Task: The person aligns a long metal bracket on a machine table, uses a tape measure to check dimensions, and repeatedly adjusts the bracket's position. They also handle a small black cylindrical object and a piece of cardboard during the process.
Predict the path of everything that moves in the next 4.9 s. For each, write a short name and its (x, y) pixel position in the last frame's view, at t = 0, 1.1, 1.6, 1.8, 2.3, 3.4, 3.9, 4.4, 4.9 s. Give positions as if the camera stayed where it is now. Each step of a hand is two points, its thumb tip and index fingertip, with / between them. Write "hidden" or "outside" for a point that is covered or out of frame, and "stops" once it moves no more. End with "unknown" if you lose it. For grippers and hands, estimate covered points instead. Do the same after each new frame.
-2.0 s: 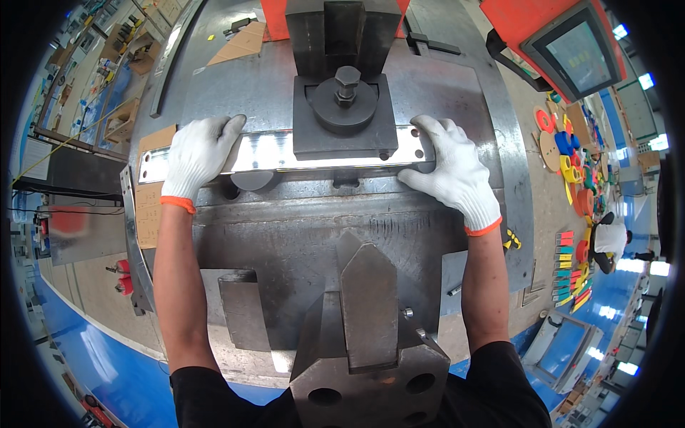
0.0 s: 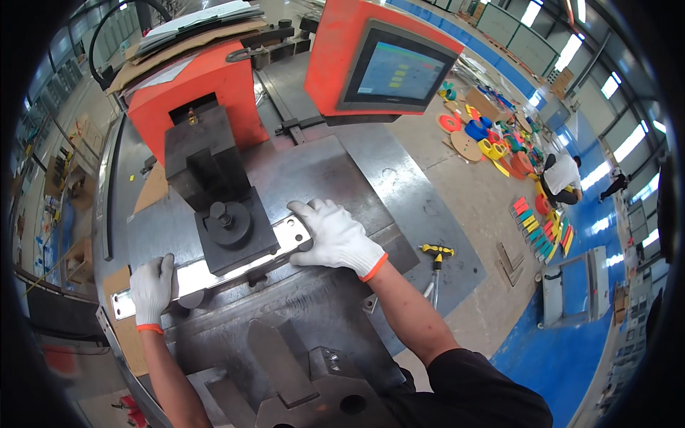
long flat metal bracket with holes: (203, 275) (207, 270) (204, 270) (206, 269) (208, 264) (197, 261) stops
tape measure with green blade: hidden hidden hidden hidden (191, 409) (191, 409) (189, 402) (197, 419) outside
left hand: (168, 256)/(163, 268) (170, 252)/(166, 261) (170, 251)/(166, 260) (172, 251)/(168, 261) (177, 249)/(176, 264) outside/(187, 425) (215, 408)/(183, 411) (212, 420)/(173, 398) outside
right hand: (297, 259)/(296, 205) (300, 253)/(298, 203) (283, 260)/(303, 215) (287, 259)/(301, 213) (306, 244)/(308, 197) (406, 299)/(412, 278) (405, 403)/(397, 403) (200, 425)/(190, 406) (116, 360)/(118, 352)

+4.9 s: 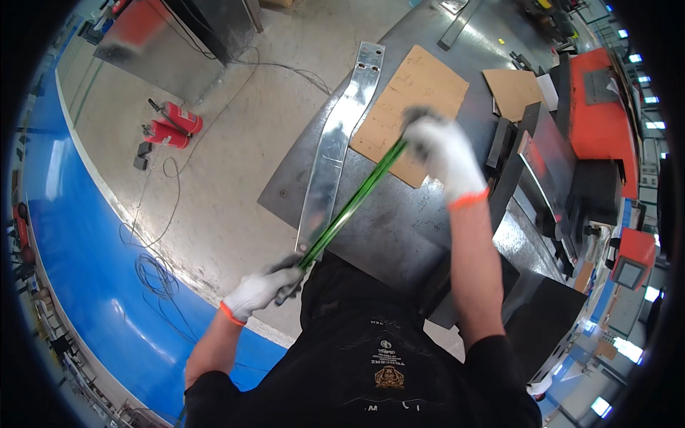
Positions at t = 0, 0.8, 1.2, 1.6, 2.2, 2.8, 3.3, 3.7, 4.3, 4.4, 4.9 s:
long flat metal bracket with holes: (549, 193) (549, 193) (549, 193) (549, 193) (549, 193) (549, 193) (549, 193) (549, 193) (549, 193) (549, 193) (540, 206)
tape measure with green blade: (287, 280) (335, 258) (340, 260) (340, 260) (355, 242) (374, 237) (393, 233) stops
left hand: (301, 274)/(309, 265) (338, 222)/(343, 230) (339, 228)/(339, 235) (338, 225)/(335, 232) (381, 214)/(372, 188) (450, 233)/(458, 204) (493, 197)/(481, 168) (489, 183)/(464, 158) (500, 193)/(512, 163) (518, 188)/(551, 165) (518, 175)/(536, 163)
right hand: (407, 129)/(401, 120) (419, 88)/(424, 85) (424, 101)/(429, 96) (420, 112)/(425, 105) (417, 244)/(423, 223) outside (597, 295)/(600, 295) (616, 270)/(622, 275) (619, 275)/(624, 276) stops

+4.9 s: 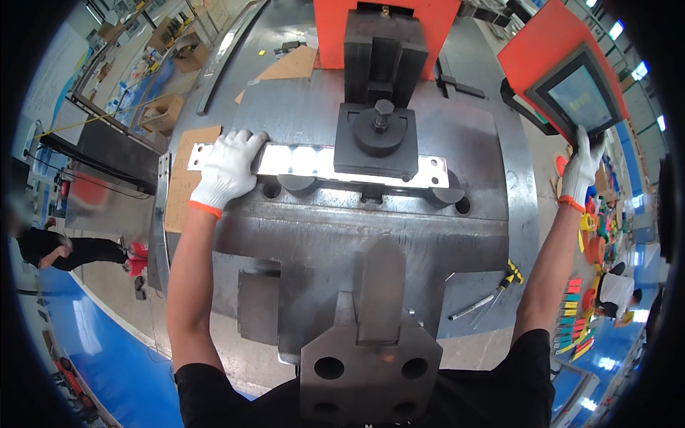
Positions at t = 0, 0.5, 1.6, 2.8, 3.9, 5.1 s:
long flat metal bracket with holes: (319, 163) (319, 163) (321, 151) (325, 161) (324, 159) (340, 168)
left hand: (247, 165)/(263, 136) (284, 172)/(287, 127) (254, 155)/(272, 126) (260, 167)/(281, 134) (266, 158)/(278, 133) (218, 270)/(192, 254)
right hand: (583, 126)/(595, 121) (544, 138)/(567, 126) (401, 162)/(422, 139) (429, 187)/(435, 143) (454, 162)/(451, 150) (507, 183)/(505, 169)

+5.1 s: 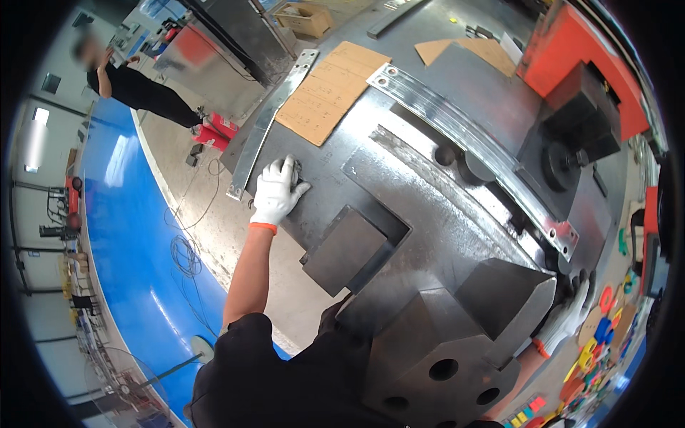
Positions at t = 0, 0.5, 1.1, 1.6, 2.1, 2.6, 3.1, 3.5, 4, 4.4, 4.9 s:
tape measure with green blade: (291, 174) (425, 237) (537, 244) (555, 239) (466, 156) (442, 102) (429, 98) stops
white marker pen with black end: (487, 361) (487, 361) (487, 361) (487, 361) (487, 361) (487, 361) (487, 361) (487, 361) (501, 350) (503, 354) (513, 362)
left hand: (305, 187)/(288, 157) (419, 249)/(450, 175) (521, 252)/(547, 196) (526, 259)/(538, 212) (474, 174)/(498, 136) (402, 86)/(406, 78) (397, 86)/(401, 79) (380, 72)/(386, 68) (395, 88)/(399, 81) (399, 93)/(401, 86) (398, 92)/(401, 86)
right hand: (587, 283)/(590, 271) (584, 292)/(593, 262) (547, 244)/(557, 202) (554, 245)/(567, 204) (583, 259)/(588, 248) (572, 249)/(572, 241) (589, 305)/(595, 295) (518, 368)/(518, 365) (488, 354)/(504, 356) (493, 360)/(489, 356) (507, 366)/(493, 363)

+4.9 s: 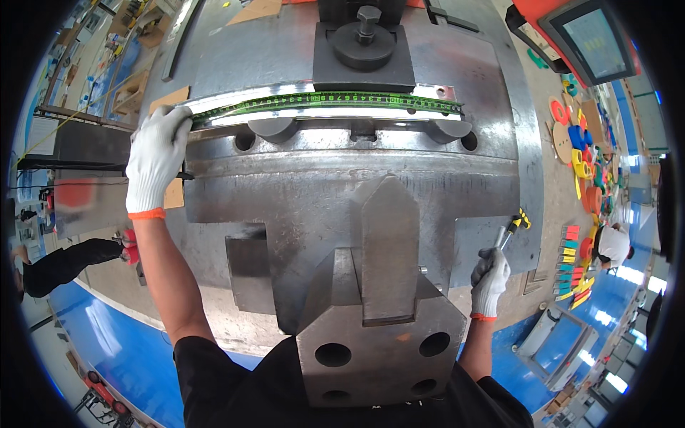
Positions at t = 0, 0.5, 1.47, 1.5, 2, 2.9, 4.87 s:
tape measure with green blade: (177, 123) (176, 126) (179, 126) (181, 126) (169, 143) (179, 124) (205, 258)
white marker pen with black end: (499, 242) (481, 409) (526, 411) (527, 411) (549, 409) (434, 127) hidden
left hand: (184, 122)/(186, 114) (181, 123)/(180, 114) (187, 122)/(188, 115) (187, 122)/(189, 115) (172, 139)/(172, 132) (186, 123)/(185, 114) unknown
right hand: (499, 247)/(483, 254) (488, 372)/(482, 369) (584, 374)/(541, 397) (584, 382)/(542, 406) (586, 390)/(560, 395) (409, 121)/(408, 114) (516, 144)/(518, 130)

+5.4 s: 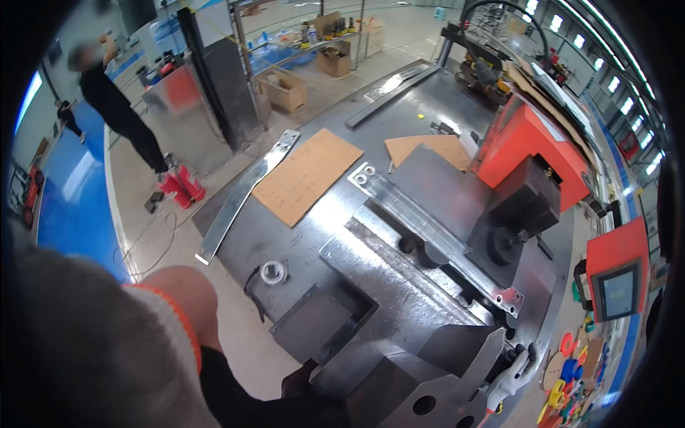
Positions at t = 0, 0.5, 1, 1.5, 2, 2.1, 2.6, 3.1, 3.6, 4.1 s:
white marker pen with black end: hidden hidden hidden hidden (323, 210) (332, 219) (344, 189) (363, 194) stops
right hand: (527, 352)/(531, 345) (532, 342)/(538, 334) (396, 332)/(408, 305) (279, 236)/(286, 213) (305, 216)/(333, 202) (306, 222)/(333, 208) (340, 185)/(346, 182) (358, 185)/(358, 186) stops

